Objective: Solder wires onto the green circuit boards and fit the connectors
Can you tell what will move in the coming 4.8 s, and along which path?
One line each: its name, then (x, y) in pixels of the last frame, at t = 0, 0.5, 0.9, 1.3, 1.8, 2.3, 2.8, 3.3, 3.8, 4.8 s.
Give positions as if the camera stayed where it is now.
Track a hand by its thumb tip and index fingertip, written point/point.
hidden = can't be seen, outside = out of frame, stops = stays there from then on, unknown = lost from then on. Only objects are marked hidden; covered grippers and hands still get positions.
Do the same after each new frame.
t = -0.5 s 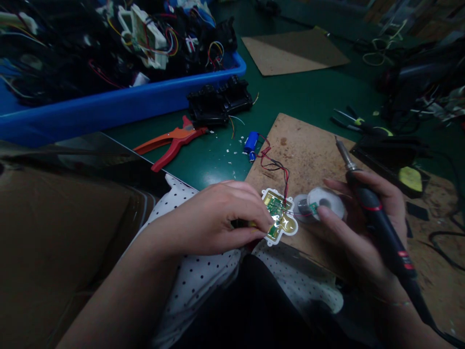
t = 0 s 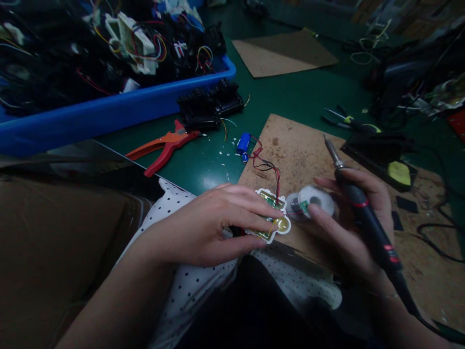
black and red soldering iron: (365, 213) (367, 213) (367, 215) (368, 214) (368, 215) (367, 216) (368, 216) (409, 220) (449, 233) (415, 230)
green circuit board in white housing: (270, 215) (273, 226) (281, 214) stops
left hand: (262, 243)/(289, 235) (279, 229)/(307, 219) (299, 221)/(307, 218) (299, 215)/(298, 213) (299, 206)/(297, 209) (297, 208)/(300, 212) (300, 209)/(303, 215) (299, 209)/(303, 215) (295, 211)/(300, 217) (295, 211)/(300, 217)
right hand: (309, 212)/(342, 173) (311, 212)/(343, 174) (314, 211)/(343, 174) (315, 211)/(343, 175) (313, 210)/(342, 174) (311, 212)/(340, 176) (313, 211)/(343, 176) (349, 200)/(387, 170) (446, 213)/(412, 226) (387, 204)/(374, 219)

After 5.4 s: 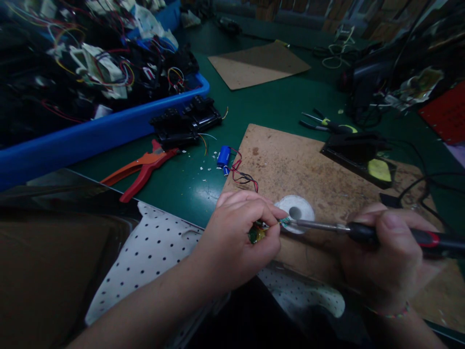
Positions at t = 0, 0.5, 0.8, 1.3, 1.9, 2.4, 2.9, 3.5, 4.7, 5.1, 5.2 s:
black and red soldering iron: (400, 238) (394, 245) (345, 228) (349, 222) (348, 226) (348, 225) (347, 225) (347, 224) (412, 237) (449, 256) (432, 258)
green circuit board in white housing: (258, 233) (258, 233) (258, 233) (258, 233) (248, 237) (257, 233) stops
left hand: (274, 225)/(277, 233) (274, 226)/(278, 232) (274, 226)/(277, 233) (270, 222)/(273, 224) (238, 236)/(249, 233) (260, 225)/(255, 220) (267, 219)/(268, 218) (272, 222)/(275, 224) (275, 227)/(275, 231) stops
right hand: (374, 213)/(363, 230) (328, 215)/(350, 188) (291, 223)/(322, 180) (291, 224)/(324, 178) (290, 224)/(322, 179) (291, 224)/(323, 180) (290, 224)/(322, 180) (292, 225)/(322, 180) (369, 209)/(395, 174) outside/(402, 232) (434, 240)/(396, 239)

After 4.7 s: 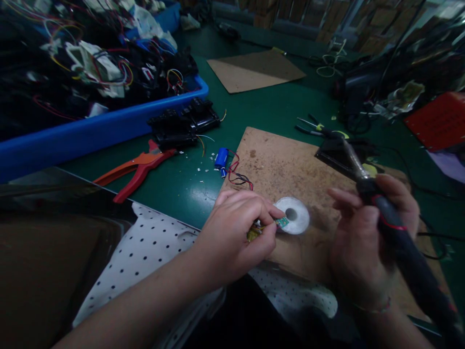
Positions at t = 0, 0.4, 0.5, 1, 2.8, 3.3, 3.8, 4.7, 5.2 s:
black and red soldering iron: (397, 236) (430, 254) (415, 256) (386, 245) hidden hidden (441, 146) (403, 152) (403, 152)
green circuit board in white housing: (254, 232) (254, 232) (254, 232) (254, 232) (254, 232) (254, 232) (254, 232) (252, 236) (247, 244)
small green circuit board: (282, 222) (282, 223) (281, 223) (282, 221) (281, 223) (280, 224) (280, 225) (282, 229) (272, 224)
flat black heat-shrink sleeve: (369, 221) (369, 221) (369, 221) (369, 221) (369, 221) (369, 221) (369, 221) (378, 215) (344, 146)
left hand: (271, 227)/(272, 231) (271, 227)/(272, 232) (271, 226)/(272, 231) (270, 225)/(271, 231) (271, 226)/(272, 233) (269, 227)/(271, 231) (269, 228)/(269, 233) (270, 230)/(270, 228) (262, 237)/(265, 232)
right hand: (359, 210)/(382, 178) (447, 244)/(388, 231) (416, 238)/(383, 239) (364, 224)/(353, 238) unknown

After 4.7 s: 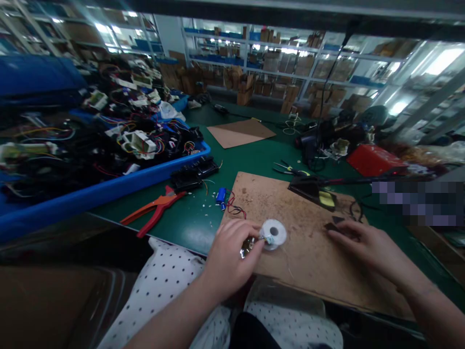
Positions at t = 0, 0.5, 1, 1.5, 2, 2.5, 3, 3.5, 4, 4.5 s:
green circuit board in white housing: (248, 246) (244, 252) (246, 231) (251, 228) (255, 229) (254, 231) (254, 232) (249, 226) (256, 233) (248, 217)
small green circuit board: (267, 240) (261, 238) (261, 204) (263, 206) (268, 209) (265, 208) (267, 206) (269, 204) (260, 215) (243, 192)
flat black heat-shrink sleeve: (331, 227) (295, 185) (284, 192) (276, 193) (270, 196) (266, 200) (263, 205) (256, 211) hidden hidden
left hand: (260, 242)/(260, 241) (255, 247)/(257, 245) (255, 212)/(258, 222) (258, 212)/(262, 220) (262, 211)/(268, 218) (260, 210)/(265, 221) (258, 220)/(256, 220) (255, 223)/(258, 207) (257, 220)/(261, 219) (252, 197)/(256, 206)
right hand: (329, 232)/(333, 230) (298, 177)/(283, 185) (280, 199)/(273, 191) (276, 198)/(271, 195) (277, 194)/(269, 199) (273, 200)/(264, 203) (268, 209)/(261, 206) (258, 221)/(253, 213) (262, 217)/(258, 209) (272, 202)/(266, 193)

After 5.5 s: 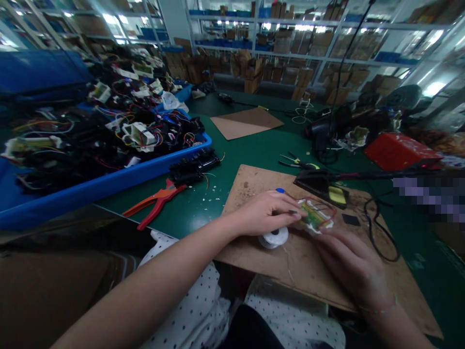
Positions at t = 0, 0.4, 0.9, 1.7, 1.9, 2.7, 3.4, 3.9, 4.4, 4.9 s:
green circuit board in white housing: (315, 215) (295, 213) (294, 218) stops
black plastic housing with wires: (186, 174) (186, 174) (197, 174) (215, 226) (210, 230) (209, 239) (204, 228) (211, 221) (218, 212) (218, 212)
thin black wire: hidden hidden hidden hidden hidden hidden (237, 233) (360, 237) (357, 206) (344, 206)
left hand: (298, 218)/(309, 219) (281, 240)/(297, 231) (211, 180)/(204, 161) (195, 232)/(209, 238) (194, 242)/(208, 249) (202, 249)/(212, 234) (204, 239)/(209, 237) (213, 237)/(221, 226) (256, 210)/(254, 207) (268, 198)/(266, 200)
right hand: (324, 246)/(316, 239) (314, 242)/(307, 238) (317, 242)/(314, 235) (242, 238)/(230, 227) (230, 240)/(225, 237) (250, 242)/(234, 251) (267, 233)/(258, 237) (349, 185)/(347, 195) (371, 195)/(361, 205) (354, 197)/(346, 205)

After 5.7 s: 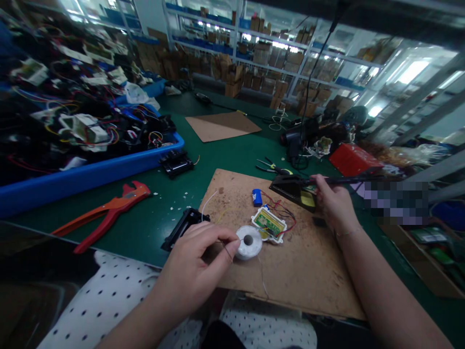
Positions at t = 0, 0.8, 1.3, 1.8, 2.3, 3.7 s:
black and red soldering iron: (331, 181) (289, 236) (280, 239) (284, 242) (319, 235) (300, 243)
green circuit board in white housing: (270, 225) (261, 221) stops
thin black wire: (227, 251) (226, 254) (234, 260) (236, 264) stops
left hand: (234, 243)/(236, 248) (234, 243)/(238, 245) (240, 248)/(240, 251) (241, 254)/(243, 256) stops
right hand: (317, 177)/(313, 182) (269, 229)/(277, 217) (259, 240)/(268, 224) (263, 240)/(270, 222) (334, 229)/(313, 231) (300, 231)/(298, 242)

